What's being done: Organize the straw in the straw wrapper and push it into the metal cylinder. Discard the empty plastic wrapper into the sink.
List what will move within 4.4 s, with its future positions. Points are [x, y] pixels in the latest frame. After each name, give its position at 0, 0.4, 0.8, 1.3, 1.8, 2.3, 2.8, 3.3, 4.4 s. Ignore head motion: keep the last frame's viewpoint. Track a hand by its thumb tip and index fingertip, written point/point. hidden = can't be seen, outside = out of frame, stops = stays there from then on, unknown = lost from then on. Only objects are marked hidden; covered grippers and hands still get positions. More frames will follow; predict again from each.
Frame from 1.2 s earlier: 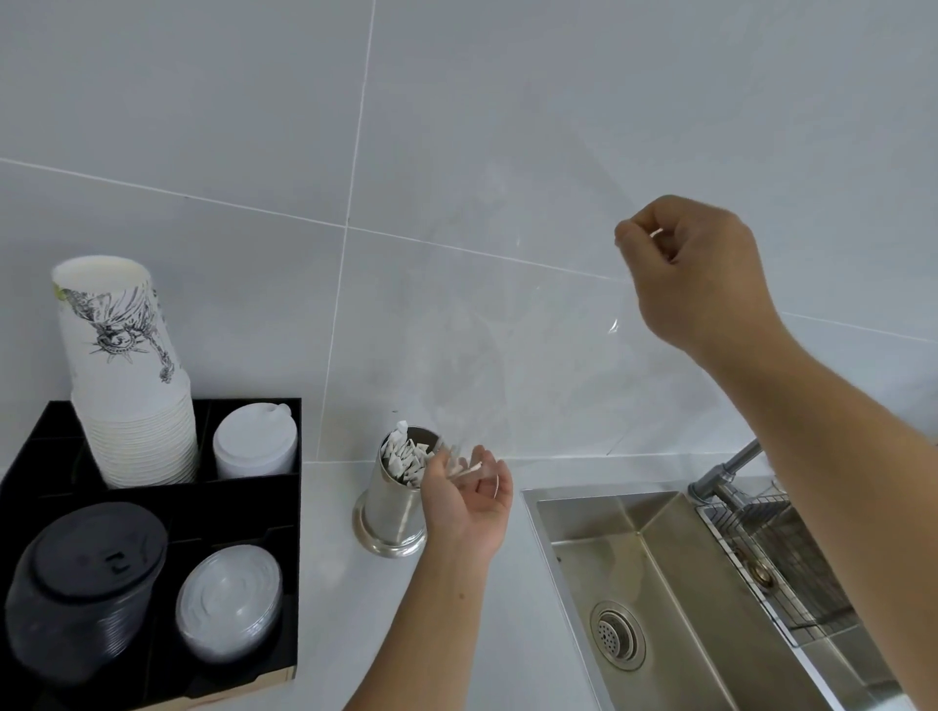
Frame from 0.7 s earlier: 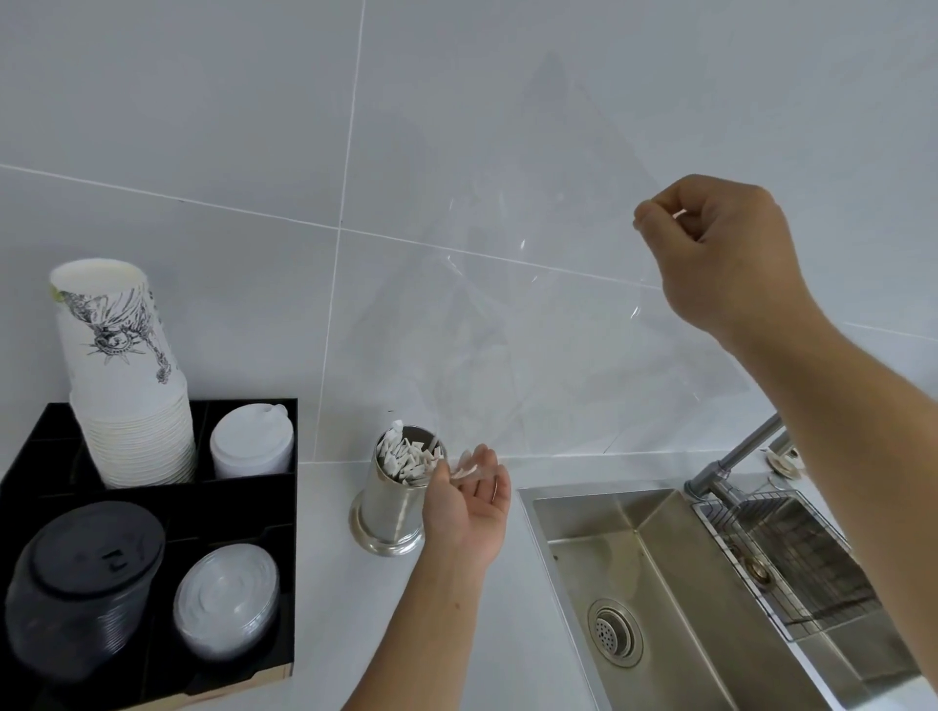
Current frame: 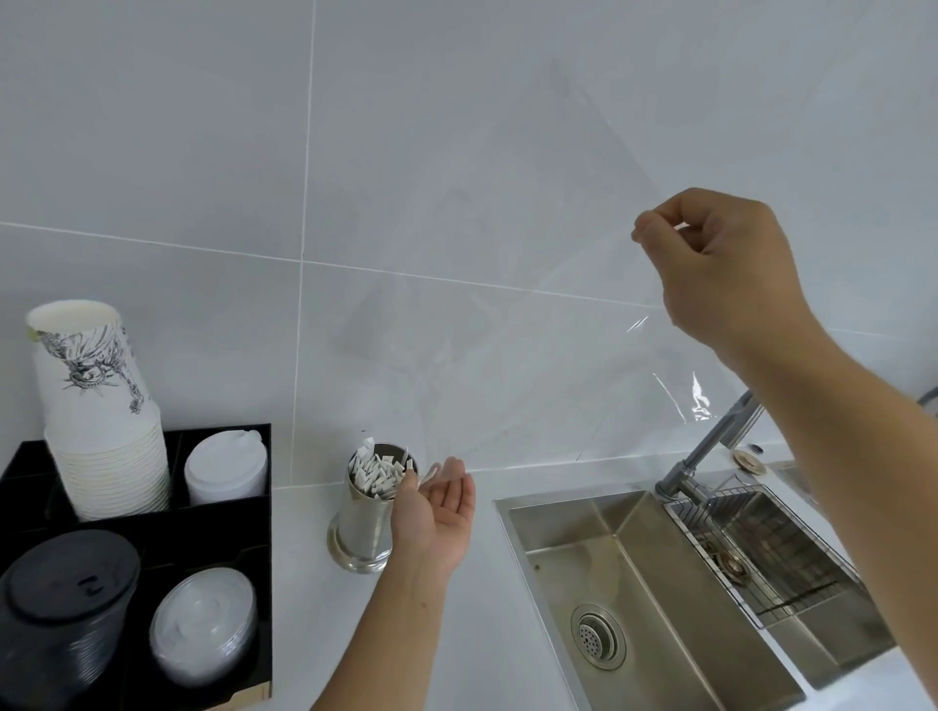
clear plastic wrapper sheet: [535, 293] [618, 314] [688, 406] [663, 577] outside outside outside outside outside
left hand: [417, 465]/[447, 463] [460, 466]/[469, 474] [469, 527]/[468, 527] [413, 622]/[419, 608] outside outside outside outside outside
right hand: [652, 215]/[638, 240] [751, 241]/[730, 268] [862, 361]/[835, 378] [801, 564]/[790, 587] [701, 704]/outside outside outside outside outside

